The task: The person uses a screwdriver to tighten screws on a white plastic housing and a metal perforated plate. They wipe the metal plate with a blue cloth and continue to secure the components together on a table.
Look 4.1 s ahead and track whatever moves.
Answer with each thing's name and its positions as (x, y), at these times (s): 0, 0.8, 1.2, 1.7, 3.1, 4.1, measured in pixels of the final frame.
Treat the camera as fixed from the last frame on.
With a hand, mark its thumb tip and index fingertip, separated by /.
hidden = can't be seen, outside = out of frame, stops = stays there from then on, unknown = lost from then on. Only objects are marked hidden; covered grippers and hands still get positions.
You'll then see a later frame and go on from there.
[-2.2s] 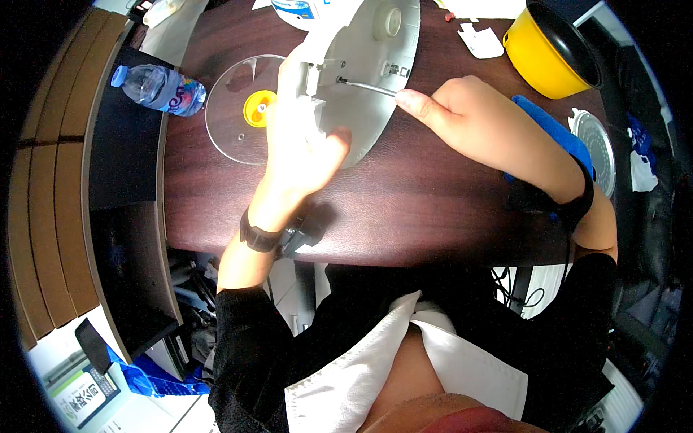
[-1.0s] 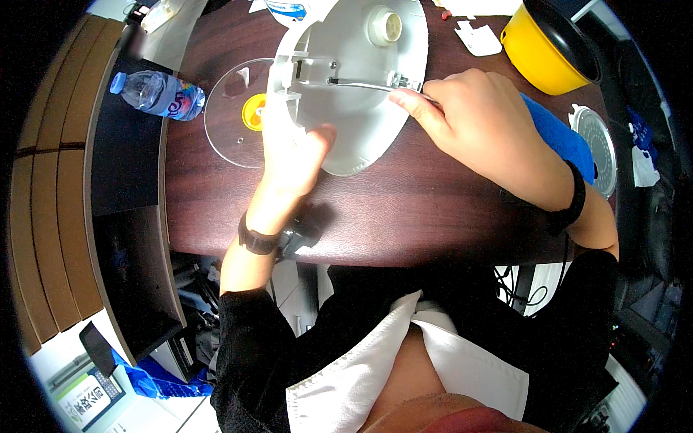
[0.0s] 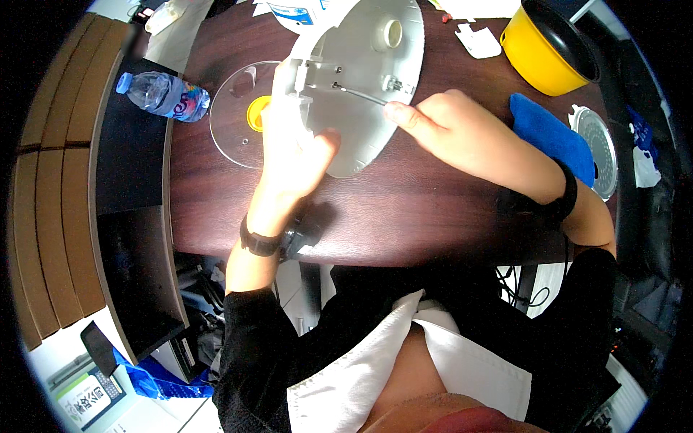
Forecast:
white plastic rice cooker lid: (355, 84) (358, 84) (358, 86) (349, 74) (375, 96) (357, 81)
gray-handled screwdriver: (383, 103) (396, 108) (393, 114) (482, 107) (472, 89) (466, 109)
left hand: (332, 129)/(310, 58) (332, 144)/(316, 68) (337, 146)/(319, 64) (318, 128)/(304, 81) (296, 98)/(311, 79) (278, 100)/(289, 77)
right hand: (387, 111)/(424, 140) (403, 112)/(438, 138) (397, 120)/(421, 146) (454, 64)/(482, 122) (455, 58)/(464, 85) (433, 88)/(443, 103)

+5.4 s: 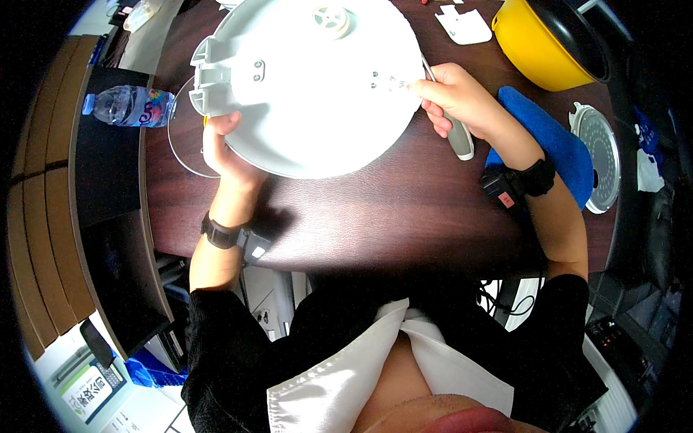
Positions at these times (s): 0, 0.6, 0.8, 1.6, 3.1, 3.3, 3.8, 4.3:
white plastic rice cooker lid: (316, 80) (314, 78) (308, 76) (426, 147) (418, 126) (421, 113) (489, 133) (429, 186)
gray-handled screwdriver: (446, 110) (448, 112) (446, 100) (518, 12) (505, 7) (538, 10) (612, 69) (517, 125)
left hand: (227, 114)/(245, 79) (230, 131)/(247, 95) (232, 147)/(245, 103) (334, 182)/(348, 97) (343, 177)/(346, 86) (333, 159)/(331, 73) (330, 172)/(356, 91) (345, 100)/(417, 153)
right hand: (408, 86)/(425, 103) (409, 86)/(426, 102) (411, 76)/(426, 95) (447, 45)/(447, 45) (455, 48)/(449, 21) (474, 38)/(472, 9) (499, 34)/outside (405, 120)/(385, 82)

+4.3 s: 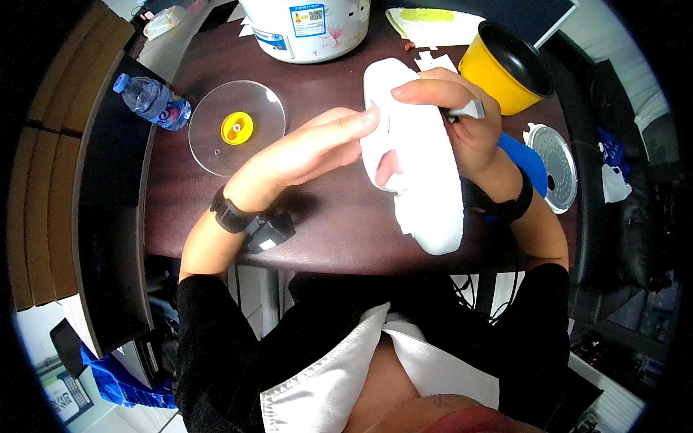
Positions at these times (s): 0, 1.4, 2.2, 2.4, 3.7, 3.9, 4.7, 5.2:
white plastic rice cooker lid: (416, 156) (327, 143) (332, 113) (335, 105) (303, 128) (303, 131) (309, 136) (307, 136)
gray-handled screwdriver: (463, 110) (369, 116) (428, 118) (439, 110) (388, 128) (371, 134) stops
left hand: (368, 102)/(406, 145) (273, 104)/(322, 110) (273, 69)/(320, 102) (268, 70)/(318, 107) (232, 73)/(294, 59) (231, 79)/(294, 64) (237, 80)/(306, 69) (230, 85)/(302, 69)
right hand: (402, 115)/(395, 90) (367, 131)/(380, 139) (396, 117)/(397, 126) (415, 108)/(415, 119) (410, 132)/(403, 159) (390, 135)/(388, 166) unknown

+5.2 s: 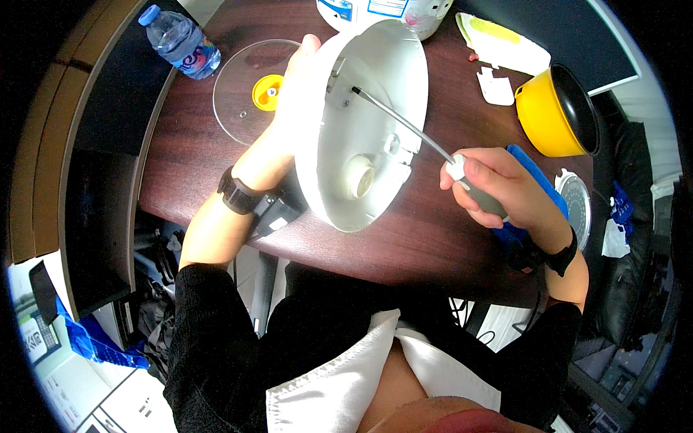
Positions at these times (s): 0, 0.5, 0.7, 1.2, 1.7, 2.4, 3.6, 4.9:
gray-handled screwdriver: (437, 148) (449, 143) (451, 135) (456, 129) (459, 113) (451, 152) (451, 159) (453, 126)
left hand: (285, 40)/(375, 48) (291, 41)/(377, 53) (299, 45)/(370, 59) (310, 35)/(373, 52) (326, 33)/(364, 48) (292, 39)/(377, 59) (277, 49)/(372, 65) (282, 53)/(366, 63)
right hand: (460, 159)/(448, 191) (473, 161)/(483, 195) (476, 156)/(494, 185) (480, 157)/(503, 161) (485, 137)/(520, 131) (477, 158)/(486, 211) (470, 182)/(487, 209) (478, 156)/(502, 138)

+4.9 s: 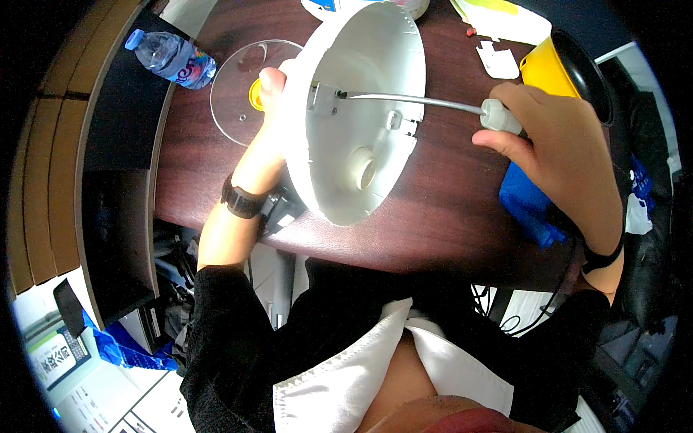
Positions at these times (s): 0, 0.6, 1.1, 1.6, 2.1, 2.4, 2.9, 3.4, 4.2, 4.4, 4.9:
gray-handled screwdriver: (450, 104) (436, 157) (442, 150) (438, 157) (428, 162) (434, 173) (431, 137) (433, 162) (440, 158) (430, 160) (427, 163)
right hand: (480, 134)/(504, 112) (461, 161)/(472, 214) (466, 178)/(486, 177) (461, 176)/(474, 209) (456, 164)/(460, 218) (456, 171)/(473, 232) (458, 156)/(481, 159) (448, 160)/(474, 217) (456, 151)/(477, 216) (448, 154)/(470, 217) (446, 157)/(467, 221)

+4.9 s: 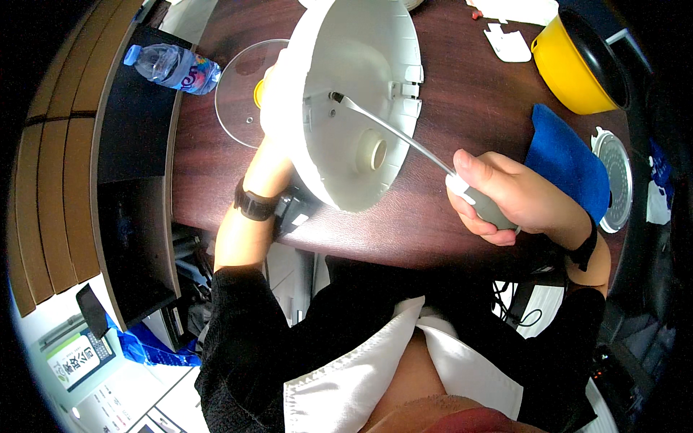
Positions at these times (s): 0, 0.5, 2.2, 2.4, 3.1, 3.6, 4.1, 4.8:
white plastic rice cooker lid: hidden hidden (400, 78) (394, 70) (399, 69) (394, 63) (392, 58) (383, 57)
gray-handled screwdriver: (434, 158) (442, 166) (429, 148) (418, 154) (437, 140) (437, 127) (528, 110) (454, 93)
right hand: (453, 151)/(479, 218) (461, 161)/(484, 225) (445, 159)/(448, 204) (427, 165)/(429, 200) (451, 149)/(452, 180) (465, 145)/(451, 159) (532, 124)/(524, 130) (482, 118)/(488, 94)

